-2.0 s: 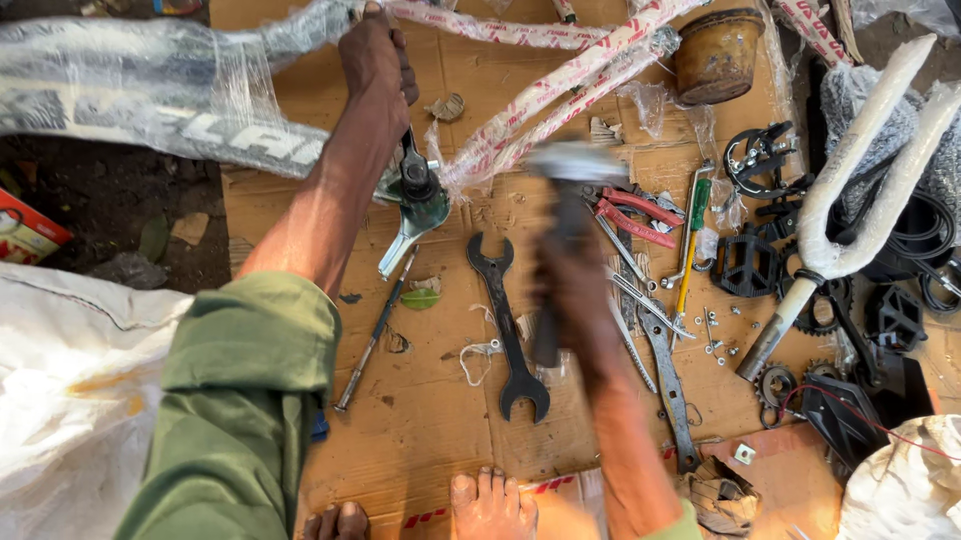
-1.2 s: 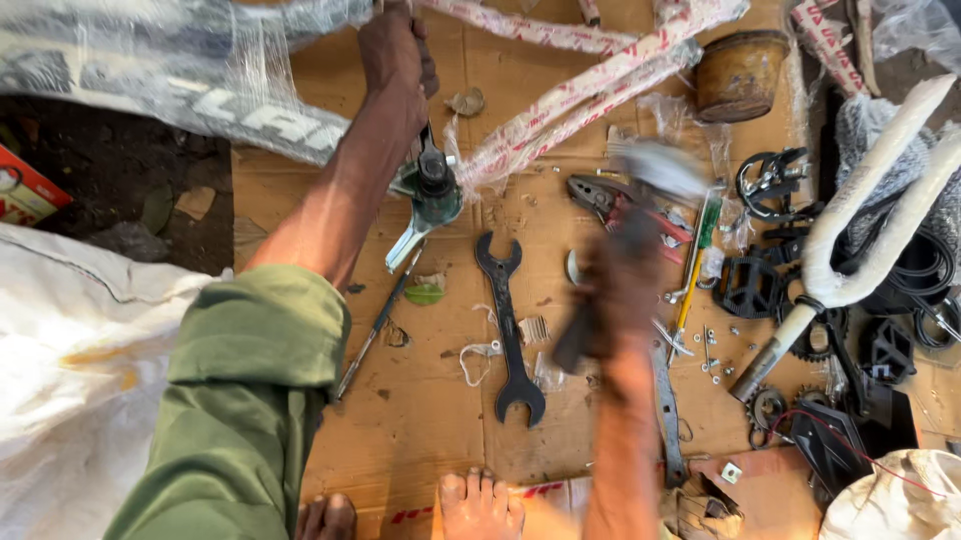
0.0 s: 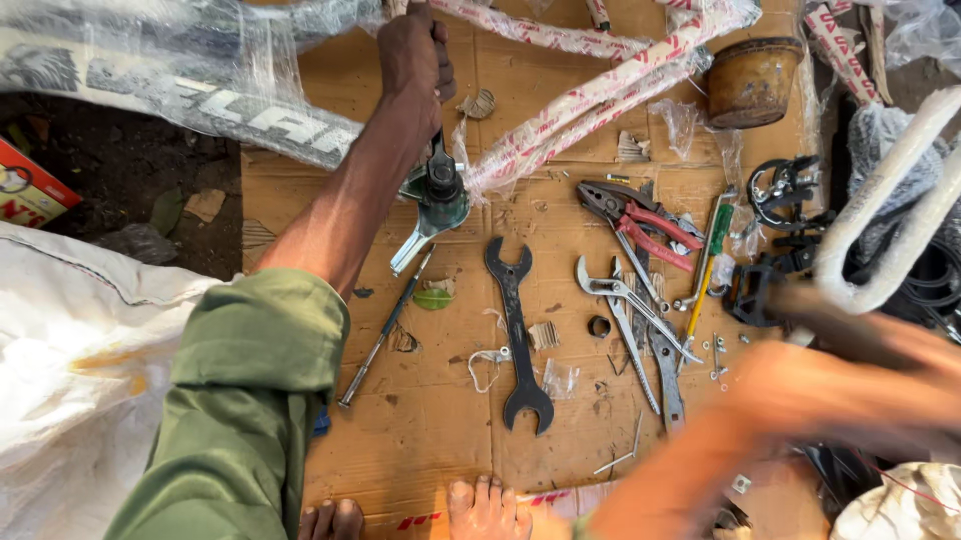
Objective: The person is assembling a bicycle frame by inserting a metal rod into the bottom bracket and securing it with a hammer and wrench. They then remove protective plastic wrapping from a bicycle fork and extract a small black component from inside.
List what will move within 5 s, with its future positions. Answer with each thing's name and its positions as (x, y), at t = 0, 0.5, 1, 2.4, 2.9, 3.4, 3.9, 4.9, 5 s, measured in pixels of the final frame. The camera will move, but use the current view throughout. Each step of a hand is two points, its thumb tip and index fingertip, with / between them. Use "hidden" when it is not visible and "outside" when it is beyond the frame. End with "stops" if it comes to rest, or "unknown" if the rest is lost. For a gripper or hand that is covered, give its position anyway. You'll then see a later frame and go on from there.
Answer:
hammer with black handle: (848, 330) (553, 283) (615, 323) stops
black crank arm: (435, 143) (431, 140) hidden (431, 201) (430, 200) (431, 199) (426, 200) (408, 180) (405, 177)
right hand: (847, 322)/(890, 325) (521, 282)/(537, 254) (566, 329)/(559, 310) (466, 177)/(463, 161) (455, 182)/(454, 165) (455, 150)/(451, 179) (446, 164)/(456, 180) (639, 261)/(648, 253) (632, 261)/(646, 249)

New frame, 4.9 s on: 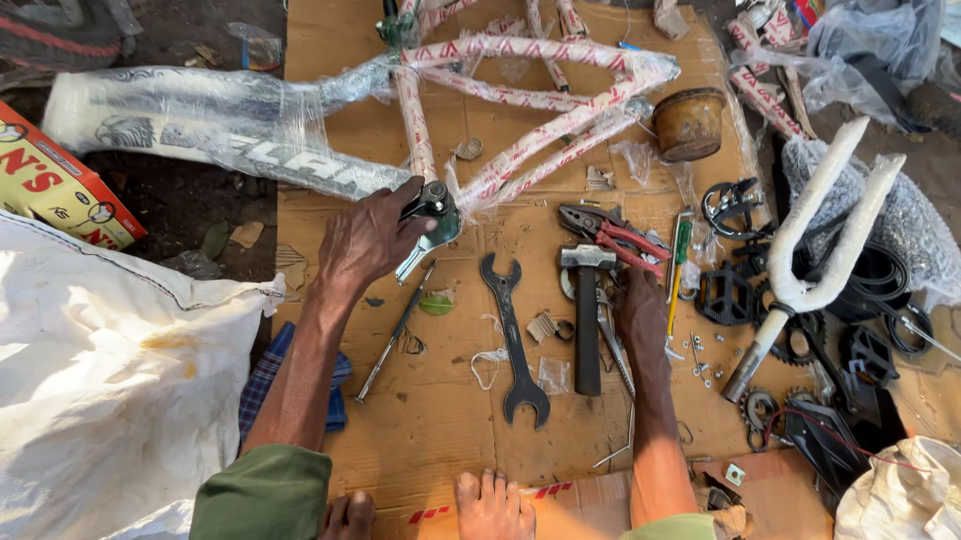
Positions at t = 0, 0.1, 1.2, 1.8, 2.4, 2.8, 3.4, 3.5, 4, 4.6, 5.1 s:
silver ring wrench: hidden hidden (538, 272) (561, 287) (518, 189) (494, 217) (514, 183) (515, 190) (502, 212) (509, 281) (512, 276)
left hand: (429, 223)/(417, 176) (437, 219)/(416, 191) (432, 223)/(411, 204) (434, 227)/(414, 206) (437, 218)/(416, 205) (435, 218)/(415, 212) (434, 219)/(410, 215) (433, 216)/(411, 212) (432, 219)/(412, 210) (431, 201)/(410, 218) (429, 214)/(421, 225)
right hand: (621, 283)/(627, 276) (614, 283)/(625, 272) (543, 325)/(527, 304) (563, 287)/(539, 283) (470, 205)/(466, 205) (464, 217)/(468, 219) (468, 199)/(462, 198) (472, 211)/(470, 208) (464, 217)/(471, 220) (545, 236)/(551, 227) (653, 134)/(739, 108)

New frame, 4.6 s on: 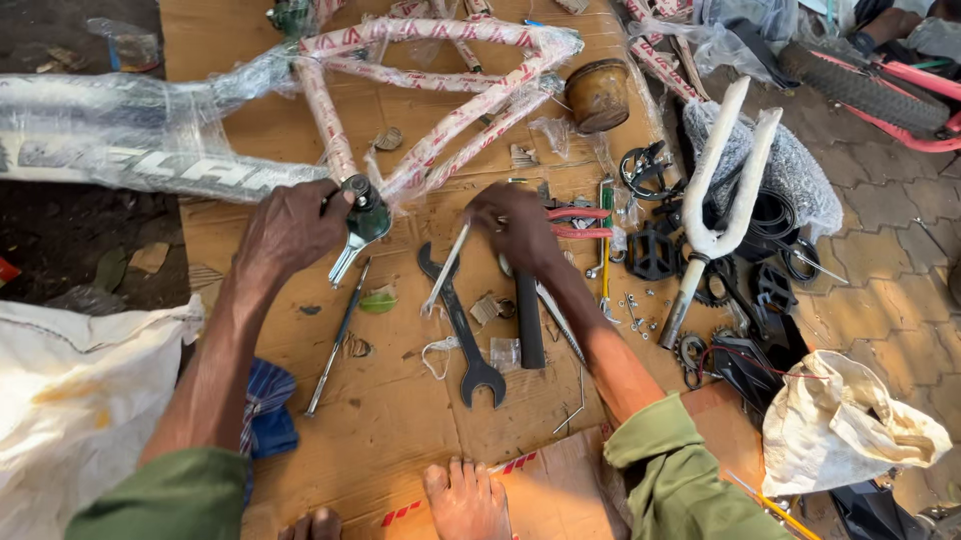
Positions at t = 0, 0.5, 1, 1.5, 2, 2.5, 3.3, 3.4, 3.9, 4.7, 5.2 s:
plastic-wrapped bicycle frame: (248, 138) (248, 138) (248, 138) (248, 138) (248, 138) (248, 138) (248, 138) (248, 138) (248, 138) (259, 135) (350, 181)
black crank arm: (338, 195) (345, 191) (346, 191) (349, 191) (351, 199) (362, 213) (363, 239) stops
brown grease tub: (598, 96) (595, 84) (634, 100) (576, 83) stops
dirty brown rag: (619, 483) (619, 483) (619, 483) (619, 483) (619, 483) (666, 499) (598, 425) stops
left hand: (355, 195)/(336, 216) (354, 209)/(348, 222) (356, 214)/(346, 226) (356, 208)/(340, 214) (349, 206)/(337, 220) (351, 215)/(354, 210) (250, 203)/(262, 208) (209, 226)/(220, 229) (255, 362)/(243, 361) (163, 349)/(172, 343) (67, 390)/(128, 328)
right hand: (476, 218)/(481, 208) (566, 107)/(638, 77) (624, 128)/(679, 116) (597, 142)/(622, 131) (585, 176)/(590, 153) (615, 428)/(619, 410) (548, 323)/(556, 275) (519, 298)/(506, 244) (384, 181)/(384, 147) (365, 173)/(338, 157) (477, 166)/(456, 163)

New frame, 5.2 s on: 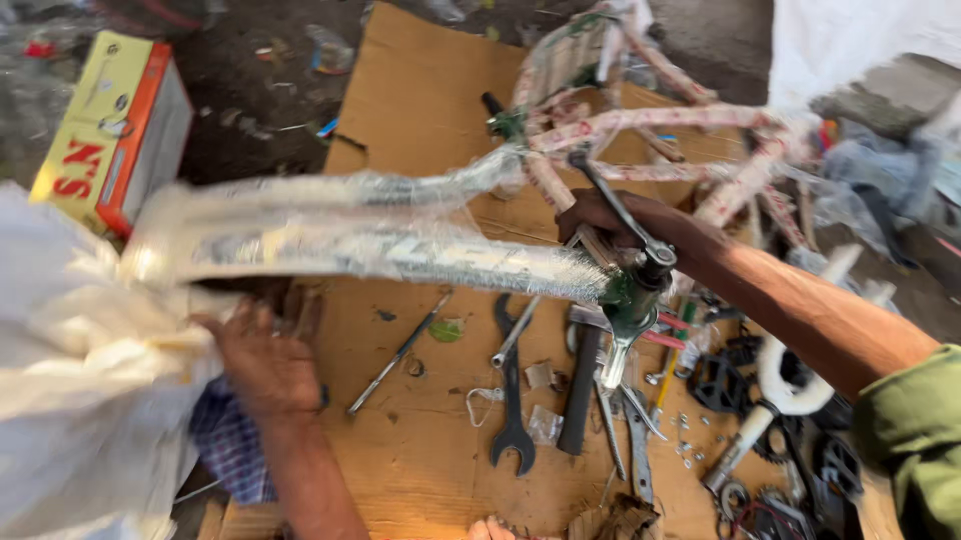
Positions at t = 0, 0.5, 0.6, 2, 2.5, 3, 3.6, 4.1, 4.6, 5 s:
plastic-wrapped bicycle frame: (473, 225) (517, 264) (517, 273) (464, 207) (433, 227) (406, 290) (437, 271) (486, 262) (504, 243) (482, 298)
blue plaid cloth: (230, 438) (230, 438) (230, 438) (230, 438) (224, 463) outside outside outside stops
left hand: (186, 316)/(244, 280) (69, 406)/(127, 284) (32, 421)/(100, 292) (191, 347)/(213, 296) (172, 324)/(210, 264) (209, 353)/(268, 282) (271, 344)/(315, 276) (299, 365)/(347, 269) (287, 353)/(354, 233) (328, 376)/(403, 270)
right hand: (585, 248)/(567, 239) (642, 271)/(625, 245) (641, 281)/(626, 244) unknown

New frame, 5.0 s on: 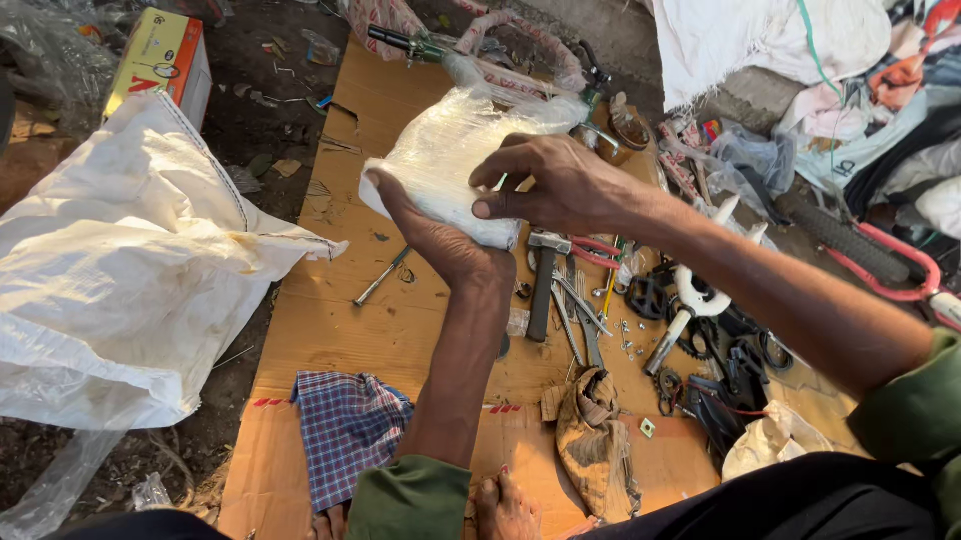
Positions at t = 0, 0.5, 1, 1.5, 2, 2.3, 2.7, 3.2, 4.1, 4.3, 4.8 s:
plastic-wrapped bicycle frame: (473, 127) (462, 109) (511, 66) (512, 65) (514, 82) (501, 99) (485, 107) (488, 109) (498, 117) (497, 120) (487, 114)
left hand: (374, 187)/(412, 149) (341, 160)/(382, 111) (362, 47)/(404, 6) (406, 59)/(414, 27) (420, 73)/(463, 49) (400, 132)/(439, 99) (391, 147)/(433, 118) (409, 148)/(455, 125) (408, 155)/(447, 134) (397, 164)/(447, 146) (402, 163)/(449, 148)
right hand: (478, 209)/(481, 181) (496, 171)/(490, 166) (538, 79)/(543, 77) (494, 371)/(464, 357) (526, 163)/(517, 141) (492, 189)/(491, 164) (483, 172)/(480, 164) (508, 138)/(503, 155) (605, 122)/(600, 128) (560, 123)/(553, 118) (493, 145)/(495, 150)

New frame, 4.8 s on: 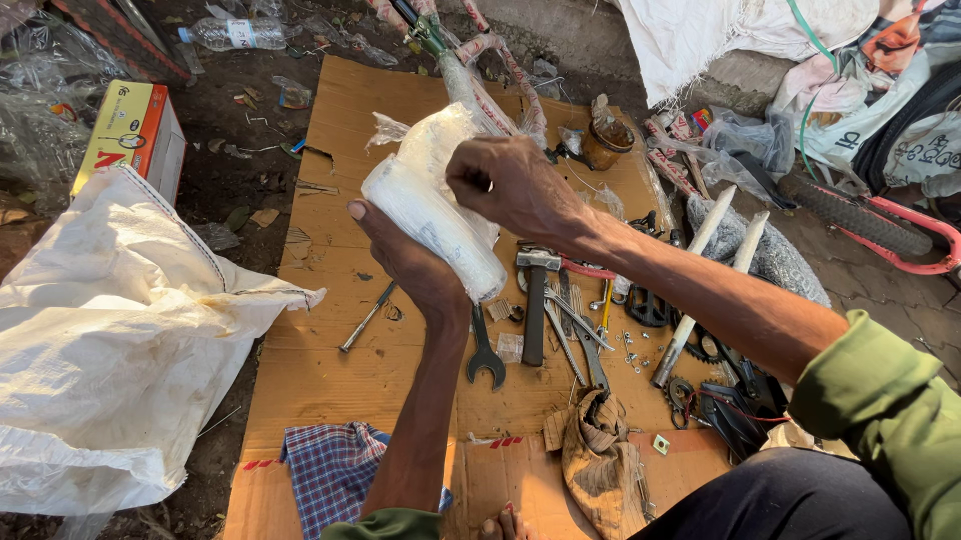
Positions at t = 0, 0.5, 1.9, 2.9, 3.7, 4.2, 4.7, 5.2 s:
plastic-wrapped bicycle frame: (443, 150) (461, 151) (469, 160) (513, 153) (502, 145) stops
left hand: (355, 214)/(409, 189) (357, 203)/(398, 168) (446, 230)/(390, 215) (492, 159)/(541, 151) (468, 144)/(506, 138) (456, 149)/(501, 147) (464, 149)/(505, 141) (478, 147)/(519, 137)
right hand: (457, 178)/(459, 183) (478, 123)/(480, 132) (454, 274)/(471, 270) (495, 356)/(499, 359) (551, 328)/(539, 318) (520, 376)/(507, 374) (524, 219)/(545, 220) (562, 137)/(563, 136)

